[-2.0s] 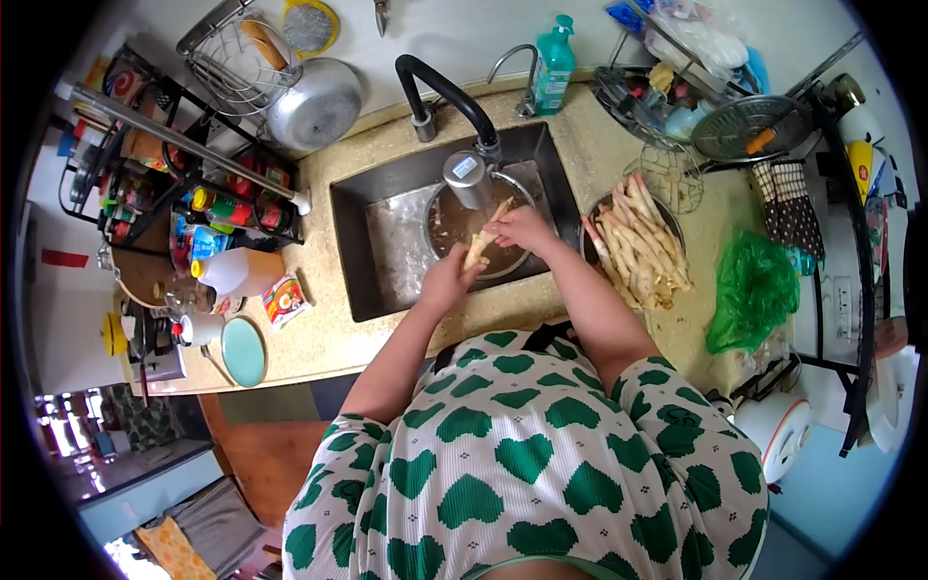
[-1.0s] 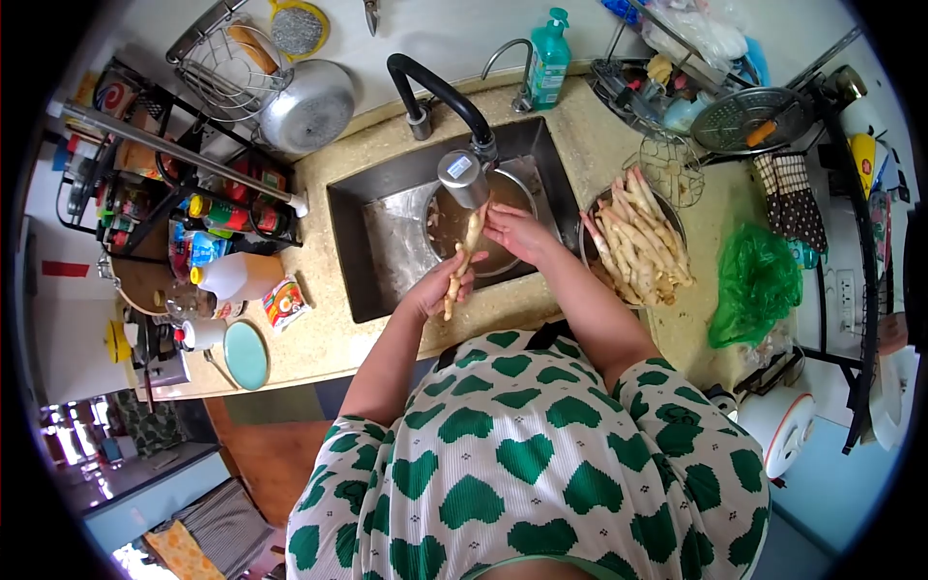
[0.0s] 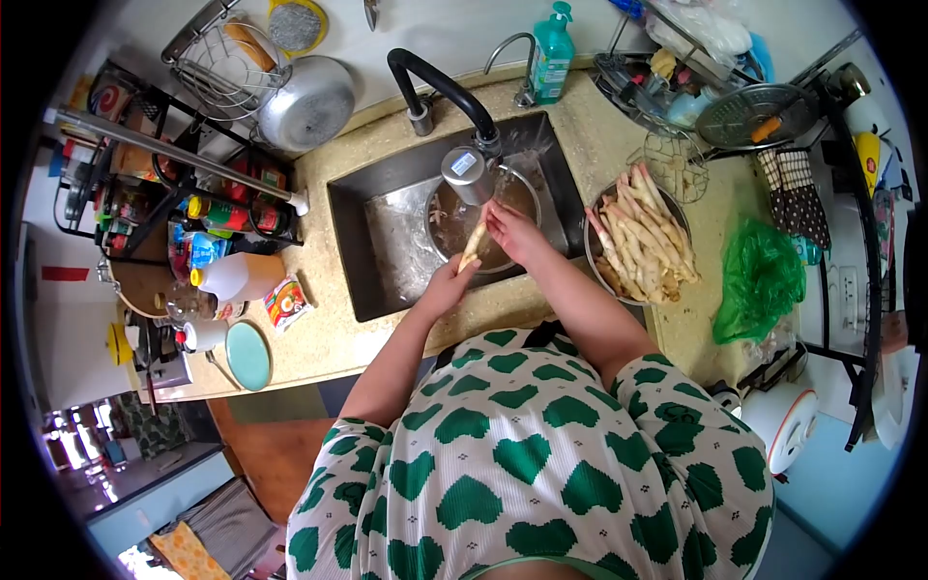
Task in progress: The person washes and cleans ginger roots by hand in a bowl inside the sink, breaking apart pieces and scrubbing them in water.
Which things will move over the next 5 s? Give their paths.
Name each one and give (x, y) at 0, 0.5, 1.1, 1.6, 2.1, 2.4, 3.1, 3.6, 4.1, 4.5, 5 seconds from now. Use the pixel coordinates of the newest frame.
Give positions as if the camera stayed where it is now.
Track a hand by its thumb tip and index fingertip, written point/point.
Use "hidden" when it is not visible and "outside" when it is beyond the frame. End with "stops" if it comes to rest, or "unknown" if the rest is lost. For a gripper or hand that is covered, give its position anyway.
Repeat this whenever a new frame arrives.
long pale ginger root with pink tip: (471, 248) (468, 244) (465, 237) (467, 246) (466, 253) (466, 268) (472, 253) (472, 244) (485, 225) (505, 204) (510, 206)
left hand: (478, 262)/(475, 270) (456, 251)/(465, 254) (454, 233)/(461, 244) (480, 249)/(472, 258) (485, 248)/(478, 253) (480, 271)/(482, 274) (481, 252)/(470, 254) (483, 254)/(461, 248) (490, 237)/(476, 221) (499, 216)/(497, 219) (493, 207)/(503, 205)
right hand: (497, 202)/(488, 203) (486, 212)/(484, 207) (493, 206)/(483, 207) (487, 209)/(477, 210) (487, 205)/(481, 205) (491, 210)/(479, 209) (482, 220)/(481, 215) (487, 218)/(484, 214) (486, 203)/(482, 212) (518, 182)/(512, 187) (516, 188)/(514, 187)

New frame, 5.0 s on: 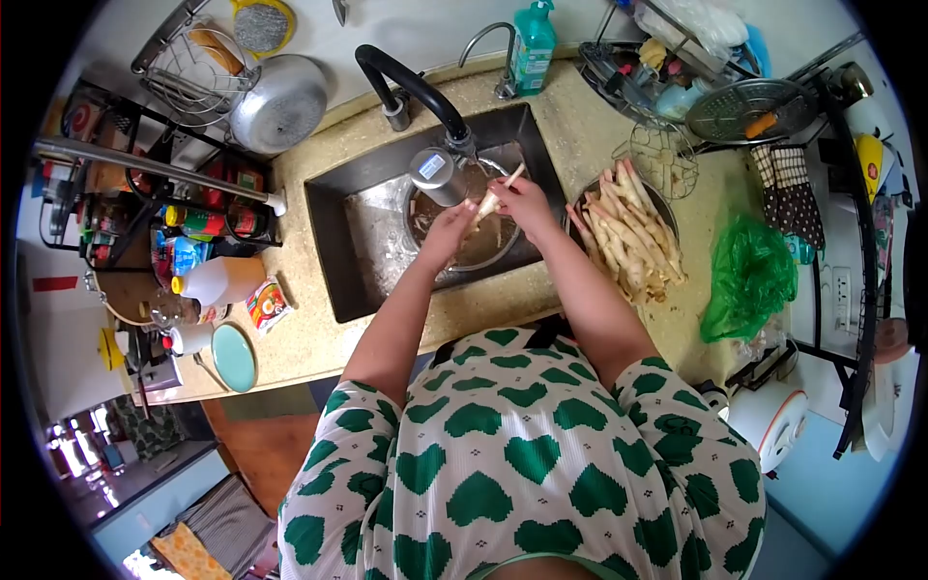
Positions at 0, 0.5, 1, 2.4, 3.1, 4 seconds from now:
long pale ginger root with pink tip: (487, 204) (474, 224) (462, 230) (462, 229) (455, 224) (453, 213)
left hand: (469, 206)/(481, 203) (465, 198)/(490, 214) (448, 205)/(473, 223) (445, 199)/(469, 193) (431, 199)/(447, 194) (445, 201)/(436, 189)
right hand: (494, 185)/(491, 184) (488, 183)/(485, 187) (475, 206)/(474, 203) (457, 226)/(465, 205) (465, 217)/(460, 212) (472, 211)/(472, 211)

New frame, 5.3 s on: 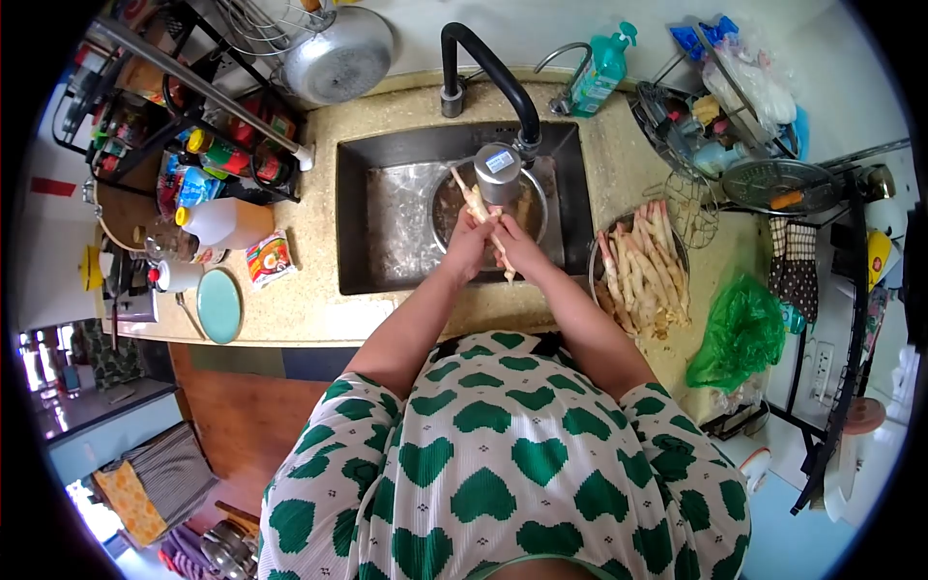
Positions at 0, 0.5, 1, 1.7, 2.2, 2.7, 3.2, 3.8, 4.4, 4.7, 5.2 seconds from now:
long pale ginger root with pink tip: (484, 220) (488, 214) (497, 221) (479, 207) (458, 201) (465, 212) (462, 221) (470, 228) stops
left hand: (495, 218)/(495, 208) (487, 197)/(494, 207) (494, 205)/(499, 205) (473, 198)/(470, 191) (449, 192)/(447, 185) (446, 201)/(446, 196) (446, 222)/(441, 215) (470, 237)/(454, 242) (472, 229)/(457, 232) (476, 233)/(462, 235) (487, 235)/(474, 236)
right hand: (495, 226)/(487, 222) (502, 234)/(500, 229) (511, 233)/(517, 232) (501, 221)/(508, 213) (486, 213)/(495, 210) (510, 207)/(506, 203) (506, 208)/(506, 205) (503, 208)/(504, 200) (505, 208)/(511, 195) (502, 212)/(500, 206) (497, 219)/(504, 211)

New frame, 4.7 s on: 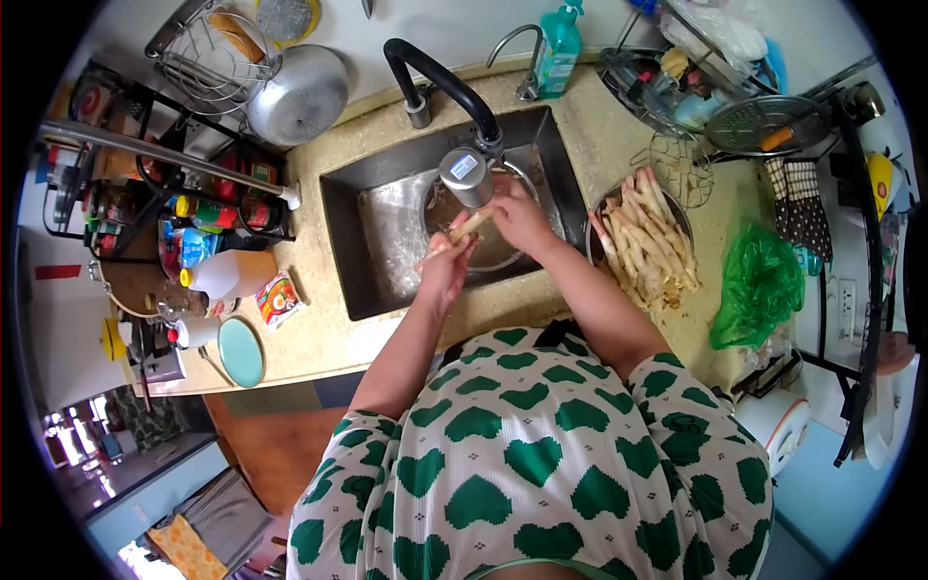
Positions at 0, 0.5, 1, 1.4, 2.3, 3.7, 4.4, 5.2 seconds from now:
left hand: (464, 239)/(451, 243) (477, 238)/(463, 242) (453, 227)/(438, 201) (444, 224)/(445, 217) (445, 221)/(457, 219) (444, 217)/(452, 213) (446, 224)/(454, 221) (454, 227)/(455, 222)
right hand: (486, 212)/(484, 207) (482, 220)/(489, 211) (505, 202)/(500, 192) (487, 210)/(487, 202) (486, 219)/(481, 211) (485, 209)/(490, 197) (487, 209)/(495, 201) (487, 221)/(490, 206)

